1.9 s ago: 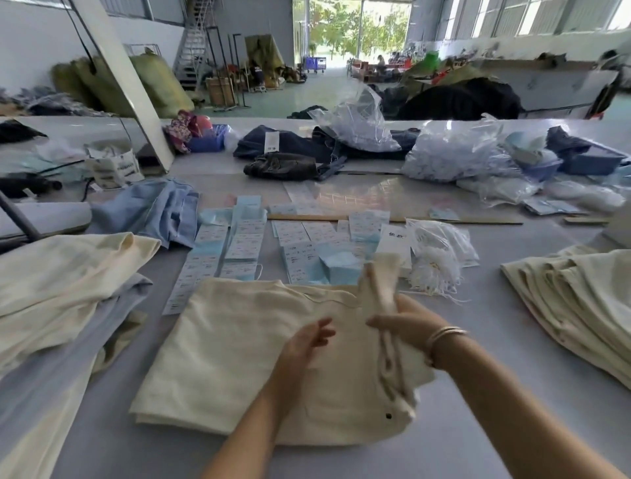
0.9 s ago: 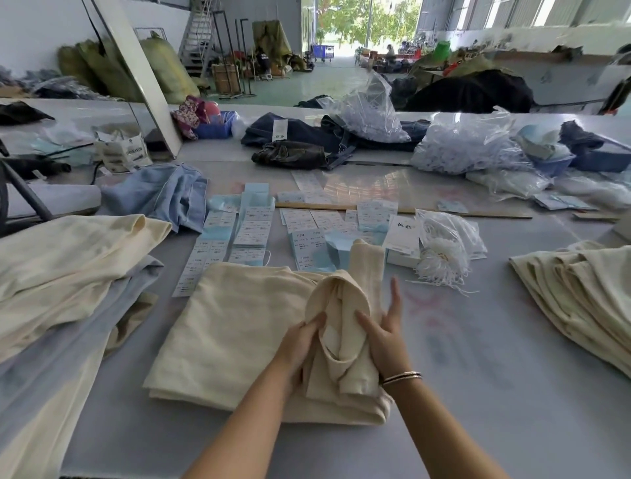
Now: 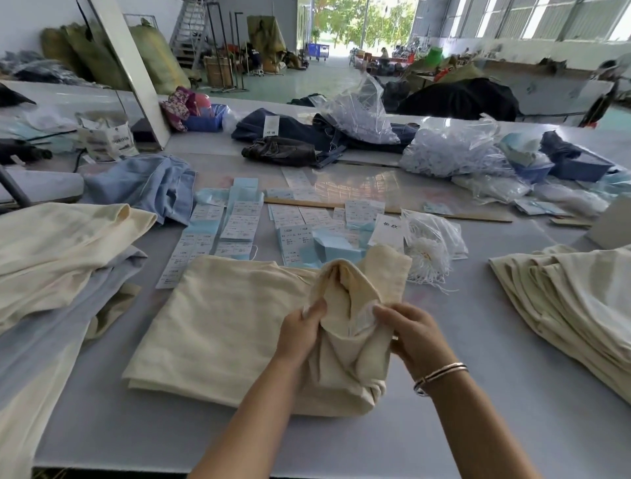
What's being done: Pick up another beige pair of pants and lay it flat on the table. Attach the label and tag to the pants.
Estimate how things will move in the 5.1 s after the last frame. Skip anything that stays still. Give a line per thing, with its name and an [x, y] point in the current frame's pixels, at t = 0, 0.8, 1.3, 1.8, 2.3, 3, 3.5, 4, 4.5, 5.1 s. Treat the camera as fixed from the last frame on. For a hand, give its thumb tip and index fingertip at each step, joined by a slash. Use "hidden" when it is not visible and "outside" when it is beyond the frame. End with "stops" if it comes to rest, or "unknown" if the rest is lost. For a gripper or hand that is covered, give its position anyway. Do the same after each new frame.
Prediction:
beige pants: [264, 333] [262, 332] [261, 331] [262, 332] [295, 341] [283, 349] stops
white hang tag: [388, 230] [388, 230] [388, 230] [388, 230] [388, 230] [388, 230] [385, 228] [383, 230] [336, 295] [350, 299]
left hand: [324, 301]/[329, 310] [356, 327]/[345, 308] [360, 323]/[344, 310] [341, 320]/[345, 309] [356, 334]/[353, 303] [352, 351]/[353, 325] [351, 346]/[350, 324] [331, 286]/[342, 290] [338, 275]/[334, 275] [350, 286]/[348, 281]
right hand: [367, 311]/[365, 317] [354, 332]/[356, 340] [352, 353]/[352, 352] [382, 352]/[377, 344] [463, 337]/[465, 312] [386, 247]/[387, 248] [389, 240]/[389, 243] [384, 224]/[387, 227] [357, 257]/[350, 246] [349, 261]/[349, 263]

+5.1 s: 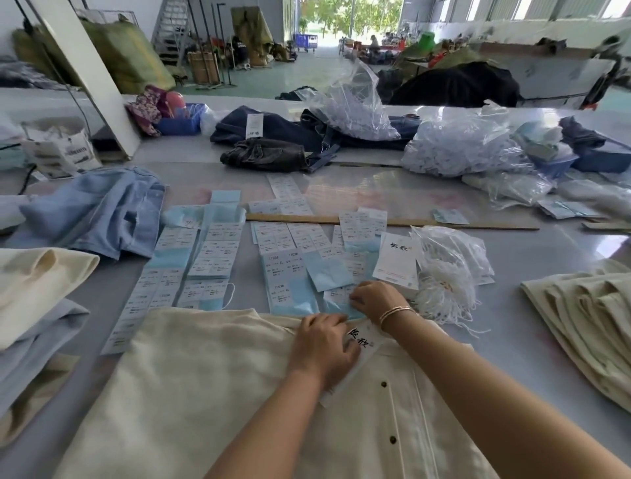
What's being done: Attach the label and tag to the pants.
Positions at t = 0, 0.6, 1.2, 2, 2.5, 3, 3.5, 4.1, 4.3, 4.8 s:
white hang tag: [355, 356] [354, 355] [354, 357] [355, 358] [347, 349] [311, 363] [306, 362] [310, 362] [340, 352] [355, 373]
small white sticker label: hidden hidden hidden hidden [415, 267] [339, 345] [312, 367] [318, 371] [340, 359] [353, 370]
left hand: [353, 338]/[351, 324] [352, 337]/[353, 323] [350, 340]/[349, 328] [351, 337]/[347, 328] [346, 329]/[349, 325] [292, 356]/[305, 349] [290, 355]/[306, 347] [313, 348]/[315, 350] [344, 331]/[338, 337] [358, 345]/[343, 348]
right hand: [350, 297]/[351, 296] [347, 293]/[355, 293] [355, 286]/[356, 287] [351, 291]/[352, 289] [419, 258]/[419, 260] [356, 369]/[353, 366] [323, 398]/[328, 396] [346, 411]/[342, 402] [431, 297]/[424, 292] [433, 276]/[434, 278]

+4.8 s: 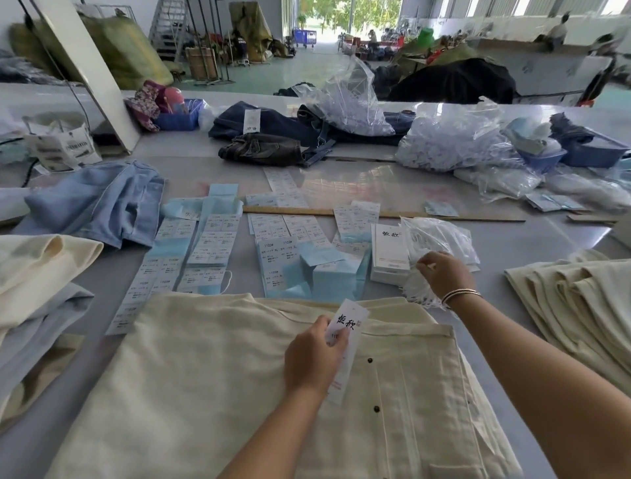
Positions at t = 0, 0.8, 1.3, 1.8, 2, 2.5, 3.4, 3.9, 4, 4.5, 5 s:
white hang tag: [344, 351] [345, 349] [345, 350] [337, 340] [379, 307] [387, 302] [378, 315] [363, 338] [349, 343] [327, 362] [299, 377]
small white sticker label: [342, 348] hidden hidden [335, 347] hidden hidden hidden [362, 336] [349, 340] [328, 362] [299, 379]
white tag string: hidden hidden [437, 225] [417, 218] [389, 251] [393, 260] [380, 271] [375, 304] [354, 310] [342, 323] [364, 301]
bag of white tag strings: [437, 252] [432, 259] [431, 260] [427, 265] [427, 265] [444, 252] [440, 254] [437, 252] [435, 252] [437, 257] [437, 257]
left hand: [347, 325]/[333, 328] [344, 324]/[333, 332] [345, 323]/[333, 328] [320, 331]/[327, 294] [358, 288]/[374, 276] [400, 261]/[389, 258] [381, 264]/[364, 269] [359, 297]/[358, 299] [346, 305]/[345, 305] [326, 324]/[325, 317] [305, 345]/[314, 330]
right hand: [420, 263]/[421, 265] [438, 260]/[435, 271] [448, 218]/[437, 218] [420, 199]/[413, 192] [388, 239]/[389, 225] [395, 250]/[391, 242] [384, 265]/[387, 245] [428, 257]/[424, 249] [435, 260]/[427, 248] [344, 308]/[338, 321] [357, 307]/[349, 299]

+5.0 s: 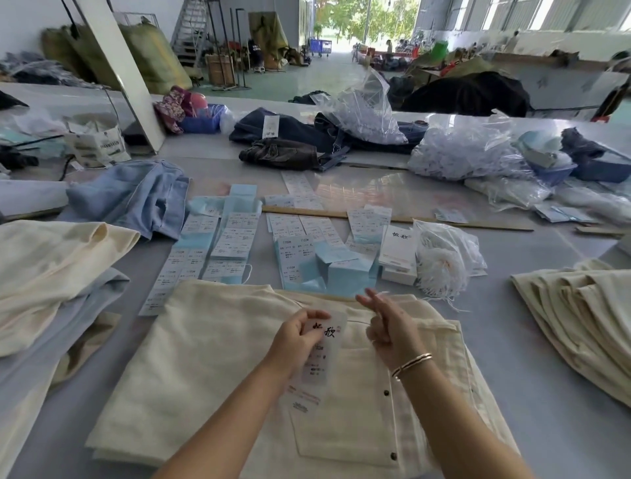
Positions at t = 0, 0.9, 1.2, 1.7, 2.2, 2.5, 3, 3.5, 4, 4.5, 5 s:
white hang tag: [315, 360] [317, 356] [316, 357] [318, 360] [319, 361] [319, 352] [354, 383] [393, 381] [389, 380] [392, 376] [407, 385]
small white sticker label: [315, 362] hidden hidden hidden hidden hidden [354, 379] [386, 382] [382, 378] [382, 377] [408, 381]
white tag string: [377, 295] [331, 316] [330, 315] [330, 315] [333, 314] [350, 321] [382, 322] [431, 332] [435, 332] [435, 331] [456, 349]
left hand: [321, 332]/[331, 319] [320, 317]/[320, 303] [314, 323]/[325, 312] [323, 323]/[330, 316] [320, 313]/[317, 312] [328, 303]/[325, 309] [387, 305]/[385, 311] [422, 316]/[425, 308] [436, 322]/[430, 320] [430, 320]/[429, 319] [430, 306]/[437, 312]
right hand: [370, 300]/[363, 293] [328, 327]/[324, 322] [326, 327]/[321, 323] [330, 325]/[322, 326] [342, 328]/[338, 312] [393, 336]/[376, 316] [389, 320]/[387, 315] [430, 337]/[428, 338] [432, 329]/[428, 334] [433, 330]/[433, 330] [464, 361]/[468, 335]

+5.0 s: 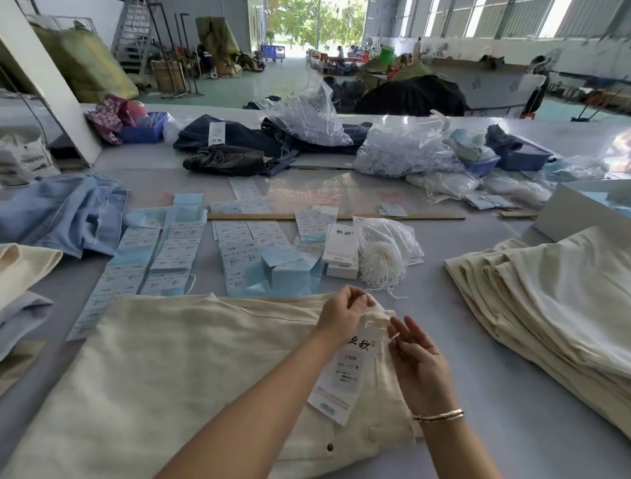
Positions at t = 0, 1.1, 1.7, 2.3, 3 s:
white hang tag: [346, 373] [375, 382] stops
small white sticker label: [347, 369] [374, 378] stops
white tag string: [387, 334] [365, 322] [360, 324] [359, 325] [355, 325]
left hand: [364, 296]/[370, 301] [361, 327]/[361, 321] [357, 327]/[351, 302] [357, 328]/[357, 306] [354, 328]/[349, 312]
right hand: [395, 343]/[396, 319] [372, 314]/[367, 308] [361, 320]/[354, 317] [359, 323]/[354, 319] [357, 328]/[351, 324]

